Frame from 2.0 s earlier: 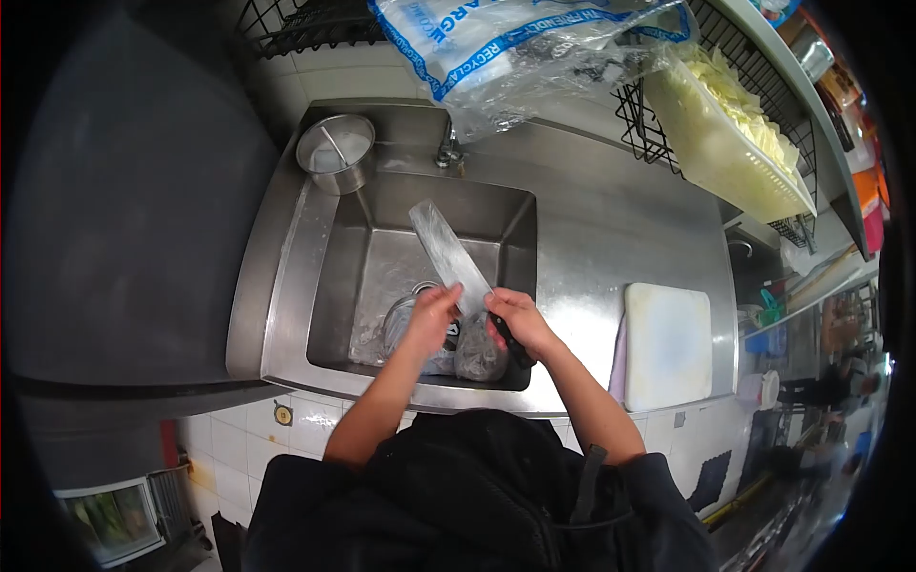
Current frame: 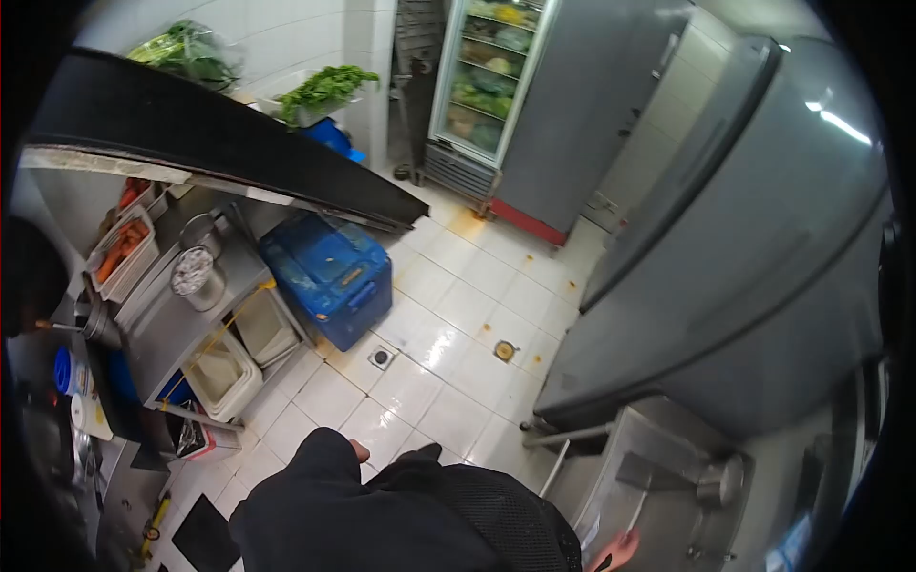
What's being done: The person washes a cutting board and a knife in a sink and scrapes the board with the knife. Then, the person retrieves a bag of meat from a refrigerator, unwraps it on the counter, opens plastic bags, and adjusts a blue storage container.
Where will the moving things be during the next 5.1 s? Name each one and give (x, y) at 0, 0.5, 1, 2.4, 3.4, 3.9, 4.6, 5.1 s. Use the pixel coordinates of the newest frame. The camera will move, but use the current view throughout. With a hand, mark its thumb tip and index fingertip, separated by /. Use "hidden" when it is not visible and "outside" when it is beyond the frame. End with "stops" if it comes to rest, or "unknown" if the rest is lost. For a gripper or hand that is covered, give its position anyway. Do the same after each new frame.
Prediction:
wide grey refrigerator door: (730, 272) (730, 272) (730, 272) (650, 153) (627, 174) (636, 150) (615, 160) (606, 164)
left hand: (367, 455)/(360, 453) (383, 366)/(379, 368) (491, 311)/(489, 310) (544, 221)/(551, 207) (545, 201)/(554, 190) (547, 199)/(552, 187) (539, 204)/(542, 196) (542, 205)/(544, 197)
right hand: (620, 531)/(634, 527) (689, 310)/(722, 325) (686, 301)/(708, 323) (462, 409)/(461, 413) (493, 375)/(492, 378) (531, 371)/(529, 377) (679, 350)/(697, 357) (678, 349)/(699, 356)

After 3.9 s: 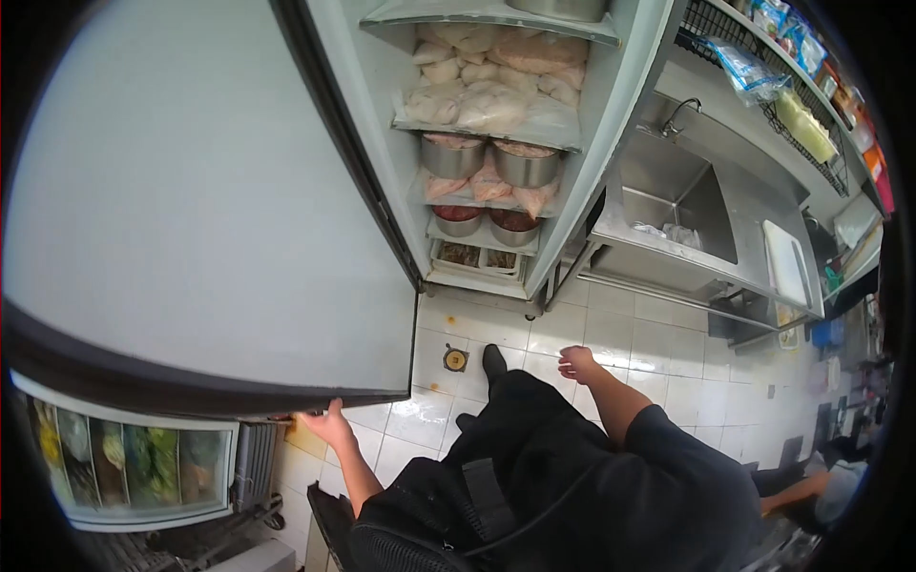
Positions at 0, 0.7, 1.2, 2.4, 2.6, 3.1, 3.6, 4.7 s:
wide grey refrigerator door: (200, 229) (225, 273) (233, 287) (261, 301) (256, 286) (270, 271) (255, 248) (531, 262)
left hand: (336, 396)/(307, 388) (339, 401)/(318, 396) (341, 398)/(323, 395) (333, 405)/(320, 404) (336, 403)/(323, 401) (376, 396)/(348, 393) (458, 376)/(424, 391) (522, 313)/(499, 328)
right hand: (559, 349)/(560, 348) (517, 165)/(524, 140) (516, 166)/(521, 137) (553, 277)/(556, 277) (559, 273)/(560, 274) (642, 245)/(635, 250) (670, 147)/(665, 147) (664, 161)/(660, 158)

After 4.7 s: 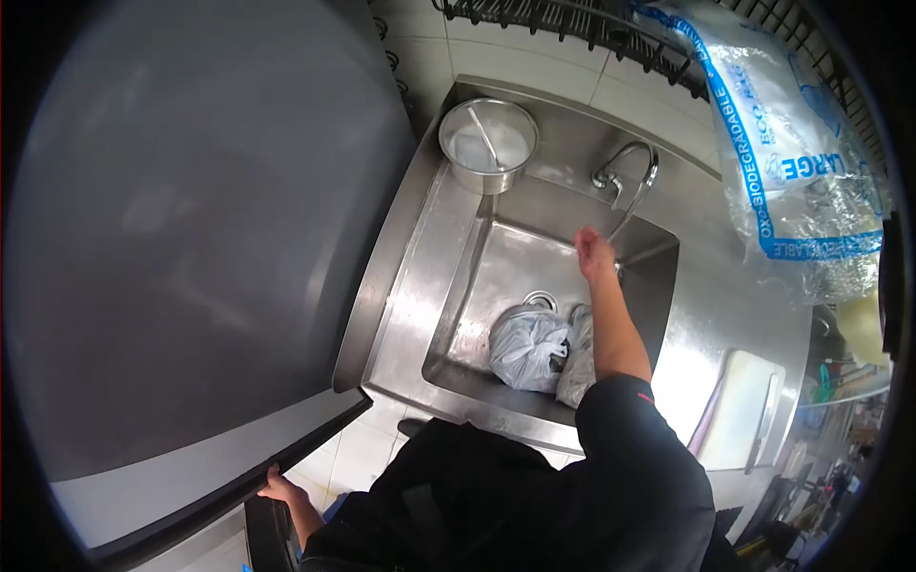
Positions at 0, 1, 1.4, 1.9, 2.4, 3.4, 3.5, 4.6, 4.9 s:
wide grey refrigerator door: (215, 479) (118, 414) (96, 384) (82, 325) (98, 360) (159, 391) (159, 394) (165, 398) (166, 401)
left hand: (273, 463)/(257, 467) (250, 483)/(234, 487) (240, 477)/(224, 476) (225, 462)/(213, 458) (209, 464)/(198, 457) stops
right hand: (587, 230)/(583, 223) (543, 258)/(541, 259) (481, 314)/(490, 308) (434, 346)/(440, 336) (251, 422)/(251, 425) (187, 301)/(191, 275) (188, 300)/(192, 276) (188, 301)/(190, 274) (169, 244)/(182, 210)

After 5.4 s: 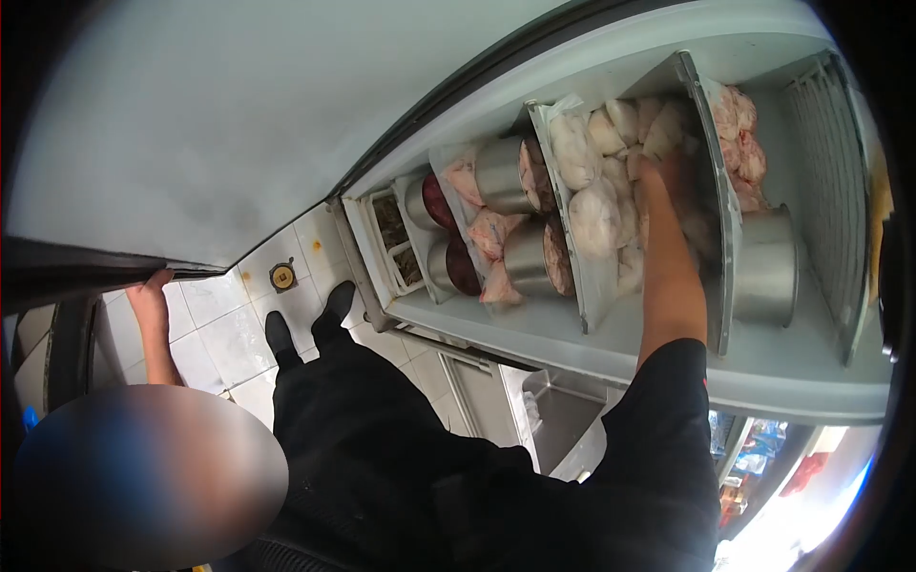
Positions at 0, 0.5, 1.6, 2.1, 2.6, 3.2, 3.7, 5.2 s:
wide grey refrigerator door: (200, 122) (225, 111) (264, 49) (208, 43) (215, 28) hidden hidden (767, 225)
left hand: (164, 268)/(155, 257) (159, 273)/(151, 264) (164, 259)/(150, 228) (167, 257)/(147, 226) (174, 267)/(143, 224) (209, 314)/(163, 274) (330, 377)/(308, 344) outside
right hand: (650, 145)/(684, 139) (668, 139)/(689, 133) (606, 206)/(611, 181) (621, 221)/(622, 199) (619, 218)/(626, 201) (617, 243)/(636, 233) (424, 385)/(427, 372) (265, 455)/(259, 458)

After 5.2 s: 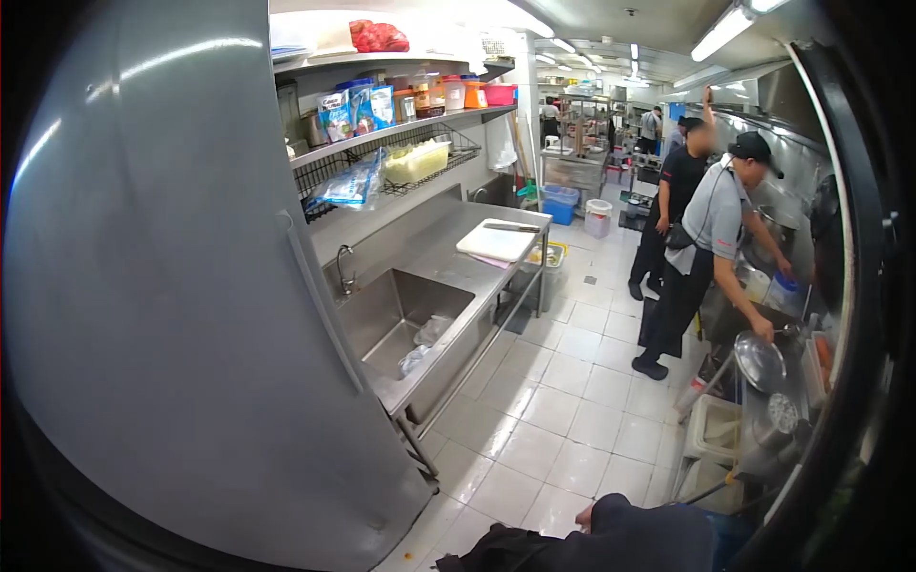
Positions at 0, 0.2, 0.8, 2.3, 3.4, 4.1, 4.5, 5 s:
right hand: (573, 519)/(580, 520) (580, 537)/(585, 538) (530, 525)/(528, 522) unknown

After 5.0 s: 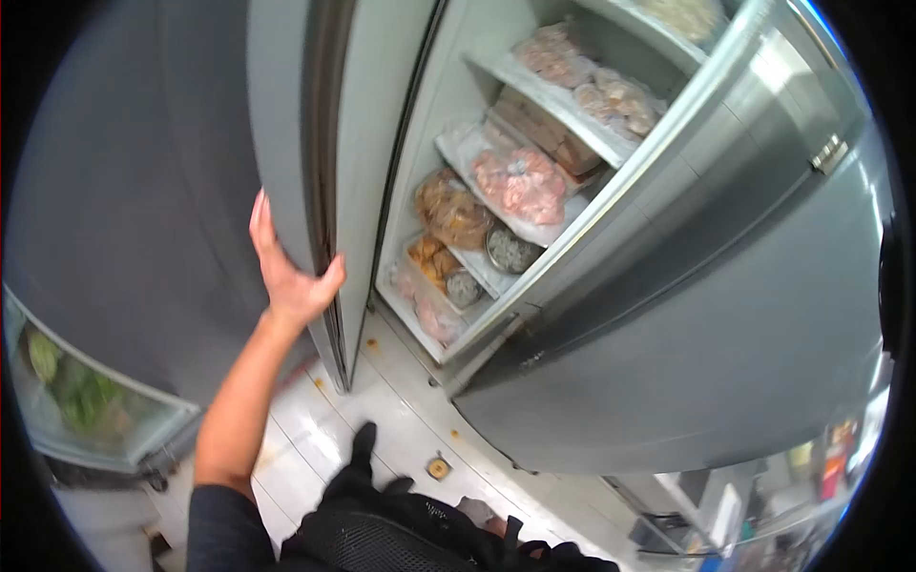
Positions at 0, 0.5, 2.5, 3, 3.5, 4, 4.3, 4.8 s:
narrow grey freezer door: (326, 164) (299, 319) hidden hidden hidden hidden hidden hidden
large knotted plastic bag of meat: (477, 515) hidden outside outside hidden hidden hidden (746, 558)
left hand: (334, 249)/(267, 192) (328, 256)/(259, 200) (590, 425)/(583, 431) (676, 510)/(669, 513) (726, 488)/(731, 478) (708, 435)/(706, 427) (738, 478)/(742, 469) (676, 458)/(671, 456)
right hand: (478, 518)/(487, 512) (530, 561)/(539, 554) outside outside outside outside outside (748, 562)/(748, 562)

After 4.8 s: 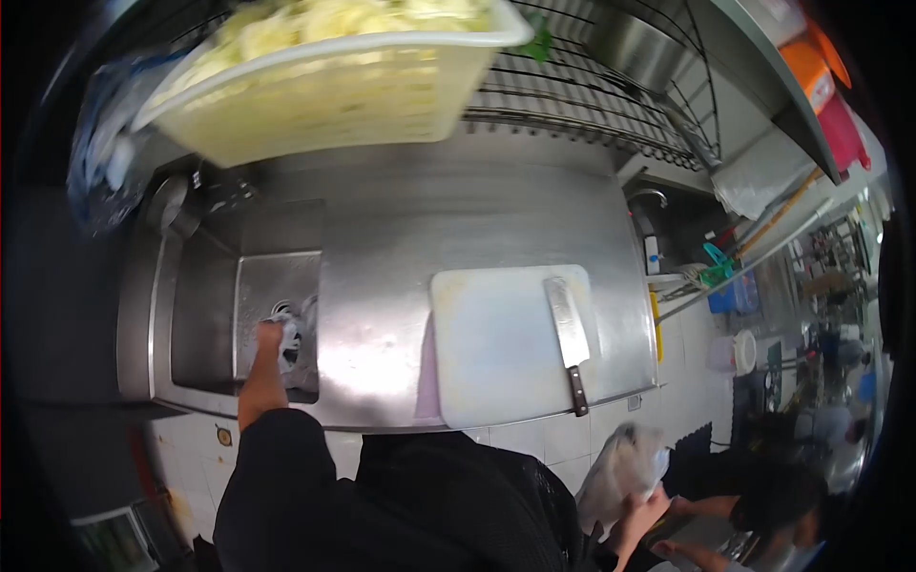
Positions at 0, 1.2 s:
large knotted plastic bag of meat: (623, 475) (353, 332)
left hand: (278, 312)/(276, 312) (373, 373)/(356, 336)
right hand: (634, 490)/(633, 488) (516, 355)/(523, 339)

